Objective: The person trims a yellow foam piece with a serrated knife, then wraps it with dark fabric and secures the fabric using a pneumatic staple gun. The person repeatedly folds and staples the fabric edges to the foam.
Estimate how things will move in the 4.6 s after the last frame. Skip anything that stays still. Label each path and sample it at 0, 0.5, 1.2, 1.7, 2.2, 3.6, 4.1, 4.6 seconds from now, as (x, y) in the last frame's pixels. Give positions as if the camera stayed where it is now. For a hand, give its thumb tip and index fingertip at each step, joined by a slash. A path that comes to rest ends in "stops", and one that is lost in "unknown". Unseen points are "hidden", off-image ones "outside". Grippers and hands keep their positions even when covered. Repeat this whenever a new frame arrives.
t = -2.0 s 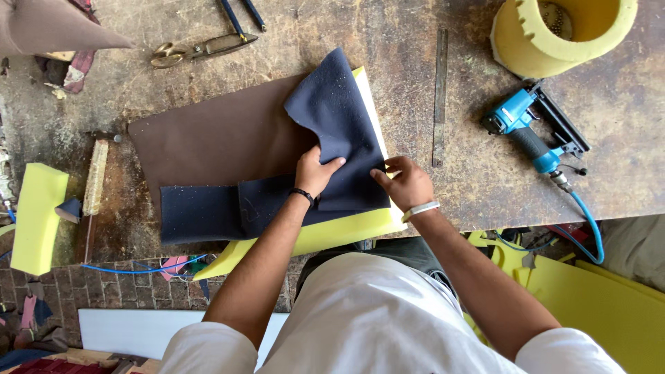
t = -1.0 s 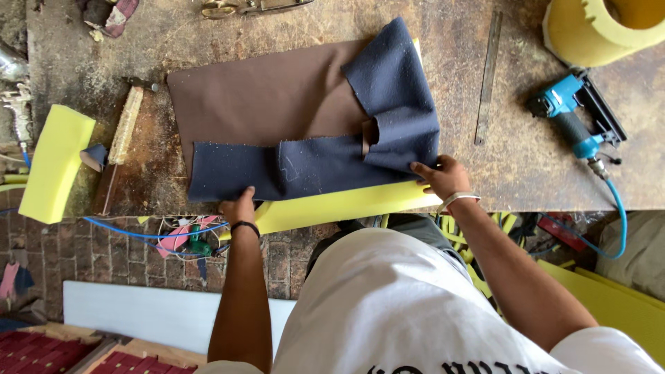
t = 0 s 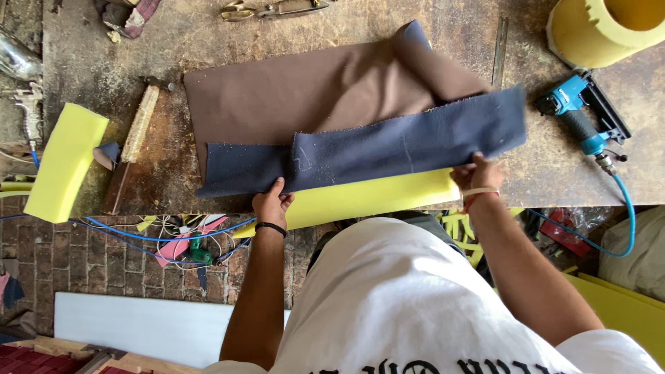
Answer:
brown fabric with dark blue backing: (343, 116) (369, 64) (343, 108) (342, 109) (341, 111) (352, 122) (332, 120) (341, 115)
left hand: (281, 178)/(281, 182) (218, 100)/(214, 100) (269, 179)/(268, 184) (266, 183)/(260, 180) (266, 180)/(258, 179) (373, 154)/(376, 141) (405, 173)/(397, 146) (406, 164)/(399, 146)
right hand: (476, 151)/(472, 156) (501, 33)/(501, 42) (443, 152)/(445, 155) (443, 156)/(449, 155) (439, 154)/(447, 150) (475, 140)/(476, 140) (415, 169)/(412, 156) (414, 163)/(415, 151)

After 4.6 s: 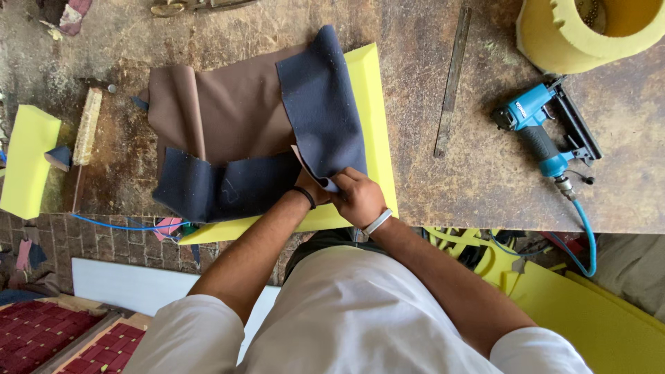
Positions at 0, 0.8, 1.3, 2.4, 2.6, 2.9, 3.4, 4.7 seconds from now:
brown fabric with dark blue backing: (260, 135) (283, 139) (287, 133) (253, 147) stops
left hand: (343, 182)/(339, 161) (352, 170)/(373, 148) (307, 188)/(288, 144) (193, 217)/(199, 217) (203, 220)/(206, 219) (193, 225)/(196, 225) (191, 230)/(198, 224) (224, 211)/(226, 208)
right hand: (330, 194)/(330, 183) (412, 174)/(415, 168) (414, 185)/(427, 172) (324, 210)/(321, 206) (320, 212)/(318, 207) (321, 213)/(318, 209) (332, 214)/(324, 208) (316, 216)/(315, 201)

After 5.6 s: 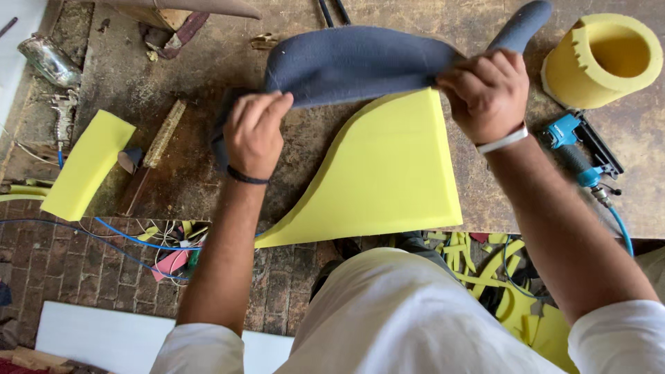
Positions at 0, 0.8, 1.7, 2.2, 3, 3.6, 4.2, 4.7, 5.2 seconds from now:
brown fabric with dark blue backing: (364, 68) (359, 142) (360, 147) (362, 135) (354, 135) (348, 154) (349, 165) (350, 156) (361, 147)
left hand: (280, 108)/(284, 101) (310, 204)/(314, 197) (395, 215)/(399, 192) (410, 176)/(409, 152) (408, 158)/(404, 131) (406, 168)/(397, 169) (403, 186)/(394, 179) (393, 175)/(383, 177) (395, 145)/(392, 122)
right hand: (443, 76)/(448, 78) (416, 195)/(412, 192) (412, 210)/(407, 206) (401, 78)/(397, 64) (351, 87)/(347, 79) (426, 153)/(421, 152) (424, 188)/(420, 186) (429, 145)/(427, 141) (417, 74)/(413, 69)

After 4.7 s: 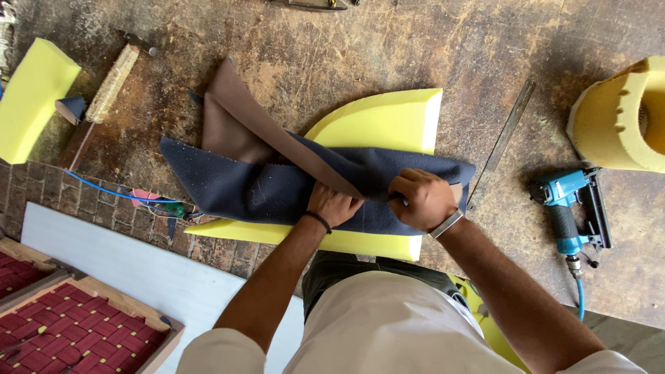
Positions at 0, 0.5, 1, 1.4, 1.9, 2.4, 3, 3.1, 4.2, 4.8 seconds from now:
brown fabric with dark blue backing: (312, 175) (329, 162) (333, 158) (337, 157) (338, 162) (347, 162) (349, 161) (350, 159) (327, 174) (323, 194)
left hand: (361, 198)/(350, 195) (368, 168)/(373, 140) (364, 161)/(360, 129) (370, 167)/(363, 132) (364, 114)/(351, 80) (361, 80)/(354, 73) (367, 81)/(358, 76) (367, 82)/(358, 75) (235, 219)/(240, 214) (326, 229)/(338, 219)
right hand: (396, 196)/(394, 192) (417, 87)/(415, 79) (433, 112)/(439, 113) (451, 115)/(457, 113) (444, 166)/(458, 157) (450, 167)/(455, 159) (473, 139)/(480, 136) (471, 138)/(481, 137) (361, 224)/(364, 219) (415, 229)/(418, 221)

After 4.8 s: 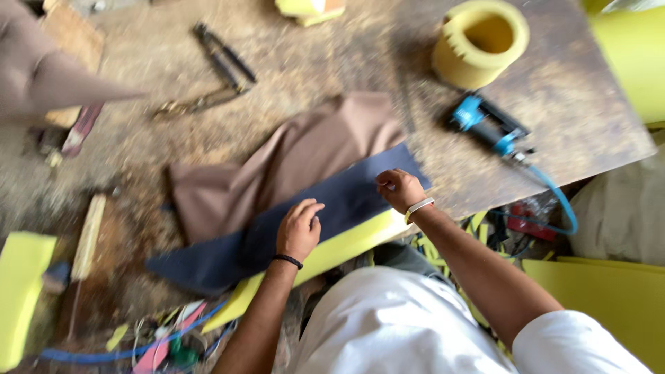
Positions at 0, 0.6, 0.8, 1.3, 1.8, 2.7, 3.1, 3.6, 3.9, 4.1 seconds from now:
brown fabric with dark blue backing: (296, 192) (307, 169) (308, 166) (307, 163) (295, 169) (281, 172) (282, 174) stops
left hand: (314, 218)/(318, 204) (360, 177)/(351, 155) (355, 178)/(347, 157) (334, 184)/(321, 158) (322, 193)/(318, 186) (332, 206)/(321, 198) (334, 204)/(328, 201) (333, 203)/(329, 203) (333, 202)/(327, 201) (333, 200)/(325, 198)
right hand: (382, 187)/(380, 180) (473, 34)/(471, 33) (457, 41)/(459, 40) (451, 40)/(450, 34) (330, 149)/(325, 148) (328, 174)/(325, 177) (338, 183)/(334, 186) (353, 180)/(348, 184) (340, 181)/(335, 184) (337, 186)/(333, 188)

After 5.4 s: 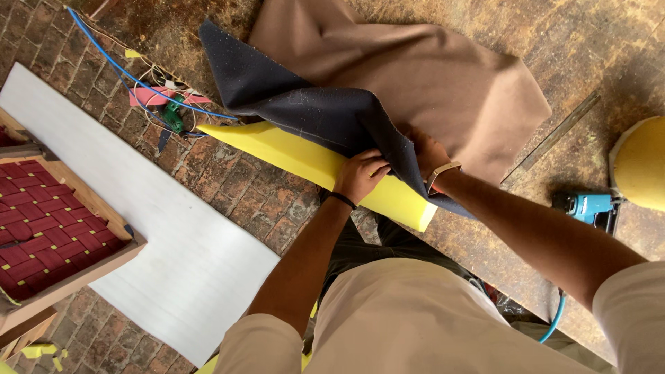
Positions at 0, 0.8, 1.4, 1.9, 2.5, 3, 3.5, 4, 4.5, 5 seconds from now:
brown fabric with dark blue backing: (371, 99) (370, 100) (375, 98) (383, 96) (387, 118) (390, 123) (375, 134) (380, 137) stops
left hand: (389, 168)/(388, 162) (389, 172)/(383, 169) (388, 172)/(386, 166) (390, 181)/(387, 177) (379, 201)/(378, 196) (372, 200)/(376, 199) (358, 216)/(380, 221) (363, 212)/(368, 212) (363, 209)/(368, 212) (369, 207)/(369, 209)
right hand: (396, 158)/(401, 133) (396, 159)/(408, 140) (423, 158)/(431, 151) (420, 186)/(416, 187) (386, 197)/(377, 197) (379, 200)/(372, 198) (363, 217)/(359, 216) stops

